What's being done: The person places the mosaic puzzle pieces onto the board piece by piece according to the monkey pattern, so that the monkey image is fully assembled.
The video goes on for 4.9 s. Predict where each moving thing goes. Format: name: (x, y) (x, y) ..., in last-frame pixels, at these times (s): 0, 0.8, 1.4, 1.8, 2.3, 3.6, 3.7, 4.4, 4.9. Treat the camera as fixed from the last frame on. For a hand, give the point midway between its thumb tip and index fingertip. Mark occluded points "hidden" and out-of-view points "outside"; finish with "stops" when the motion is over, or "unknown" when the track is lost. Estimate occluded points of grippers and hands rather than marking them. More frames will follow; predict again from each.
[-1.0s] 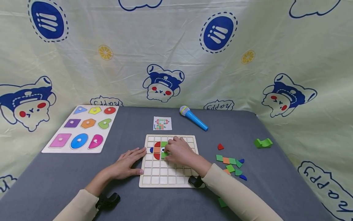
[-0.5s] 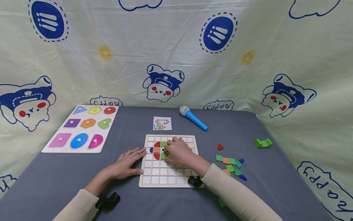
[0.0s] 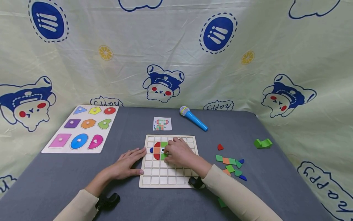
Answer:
green square tile: (219, 158) (219, 158) (219, 158) (219, 158) (219, 158) (179, 156) stops
right hand: (171, 157) (203, 151) (226, 157) (224, 158) (225, 159) (186, 156) (186, 157) (186, 158) (199, 149)

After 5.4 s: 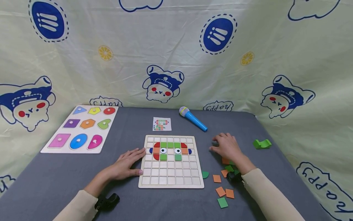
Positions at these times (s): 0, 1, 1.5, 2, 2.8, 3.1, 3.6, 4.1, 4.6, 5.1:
red quarter-circle tile: hidden (221, 146) (219, 146) (198, 150) (185, 156) stops
right hand: (217, 144) (230, 146) (222, 146) (201, 151) (190, 158) (190, 157) (194, 154) (212, 156) (217, 176) (215, 177)

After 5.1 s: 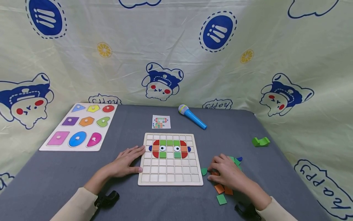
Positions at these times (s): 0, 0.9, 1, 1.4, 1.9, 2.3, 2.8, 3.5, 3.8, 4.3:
dark green quarter-circle tile: (204, 171) (204, 169) (205, 167) (207, 164) (208, 163) (203, 162) (172, 161) (156, 161) stops
right hand: (214, 174) (209, 168) (210, 166) (210, 164) (214, 163) (210, 162) (180, 160) (165, 160) stops

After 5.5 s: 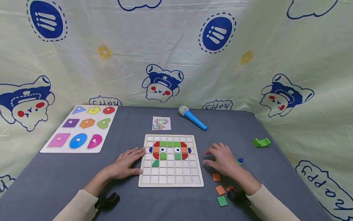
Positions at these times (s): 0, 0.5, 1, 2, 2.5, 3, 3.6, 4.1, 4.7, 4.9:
orange square tile: (225, 159) (225, 159) (224, 160) (200, 159) (175, 162) (164, 162) stops
right hand: (210, 158) (224, 158) (229, 159) (206, 159) (181, 162) (171, 162) (170, 162) (171, 162) (183, 160) (199, 162)

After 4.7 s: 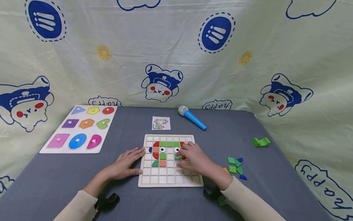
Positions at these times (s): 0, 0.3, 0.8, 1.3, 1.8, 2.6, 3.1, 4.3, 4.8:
orange square tile: (225, 170) (225, 170) (225, 170) (225, 172) (225, 171) (196, 169) (174, 165) (170, 163) (170, 163)
right hand: (183, 160) (199, 162) (222, 167) (229, 170) (230, 170) (203, 168) (183, 165) (179, 162) (179, 162)

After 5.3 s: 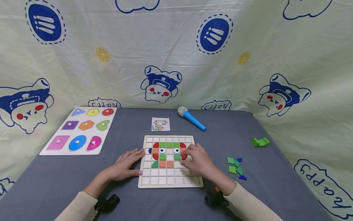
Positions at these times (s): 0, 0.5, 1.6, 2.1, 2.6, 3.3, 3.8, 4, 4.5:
lime green square tile: (232, 169) hidden (232, 169) (229, 167) (201, 165) (166, 168) (155, 170) stops
right hand: (187, 159) (216, 159) (238, 169) (234, 168) (208, 165) (173, 168) (162, 170) stops

